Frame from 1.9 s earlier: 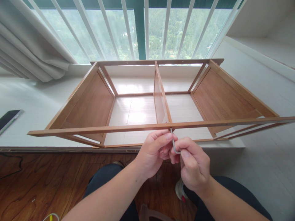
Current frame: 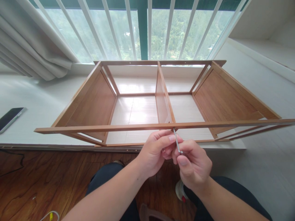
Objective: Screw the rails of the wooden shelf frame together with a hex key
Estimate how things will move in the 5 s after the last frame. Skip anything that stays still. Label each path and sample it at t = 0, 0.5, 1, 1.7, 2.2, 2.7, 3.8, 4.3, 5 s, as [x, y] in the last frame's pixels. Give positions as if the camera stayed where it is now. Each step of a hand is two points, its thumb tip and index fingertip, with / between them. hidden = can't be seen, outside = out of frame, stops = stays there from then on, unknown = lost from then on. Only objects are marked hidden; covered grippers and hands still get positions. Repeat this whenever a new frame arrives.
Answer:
right hand: [177, 158]/[176, 159] [172, 157]/[176, 157] [168, 154]/[176, 159] [171, 155]/[175, 154] [177, 153]/[178, 155] [187, 150]/[178, 155] [186, 150]/[176, 154] [183, 151]/[174, 154] [176, 158]/[176, 154]

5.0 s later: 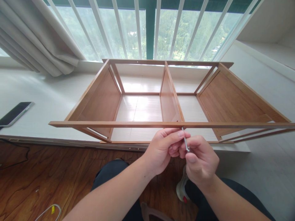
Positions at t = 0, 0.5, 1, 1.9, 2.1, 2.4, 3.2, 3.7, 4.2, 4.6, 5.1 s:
right hand: [185, 155]/[183, 152] [175, 152]/[184, 150] [179, 152]/[183, 150] [190, 150]/[184, 152] [191, 149]/[183, 151] [192, 149]/[183, 152] [195, 147]/[183, 151] [193, 147]/[183, 151] [192, 146]/[184, 150] [192, 147]/[183, 151] [191, 149]/[182, 152]

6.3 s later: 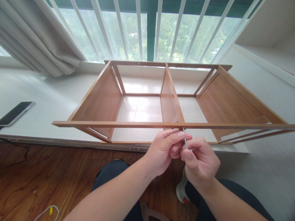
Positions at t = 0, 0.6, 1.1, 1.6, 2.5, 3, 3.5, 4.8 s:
right hand: [183, 151]/[184, 153] [185, 150]/[186, 154] [180, 150]/[187, 154] [182, 147]/[187, 155] [188, 146]/[184, 156] [189, 146]/[182, 156] [196, 146]/[191, 157] [183, 139]/[188, 155]

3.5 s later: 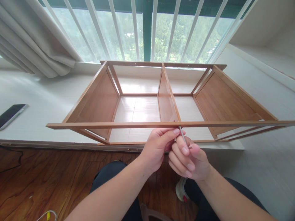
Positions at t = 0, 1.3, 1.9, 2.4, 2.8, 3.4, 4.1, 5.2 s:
right hand: [192, 144]/[187, 155] [179, 138]/[184, 154] [186, 140]/[191, 158] [179, 142]/[185, 159] [178, 140]/[181, 158] [182, 137]/[189, 154] [182, 136]/[193, 155] [178, 141]/[183, 161]

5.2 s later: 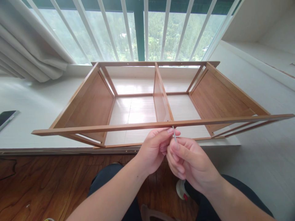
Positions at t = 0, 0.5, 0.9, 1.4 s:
right hand: [171, 142]/[177, 163] [176, 137]/[178, 156] [178, 136]/[187, 156] [179, 135]/[183, 156]

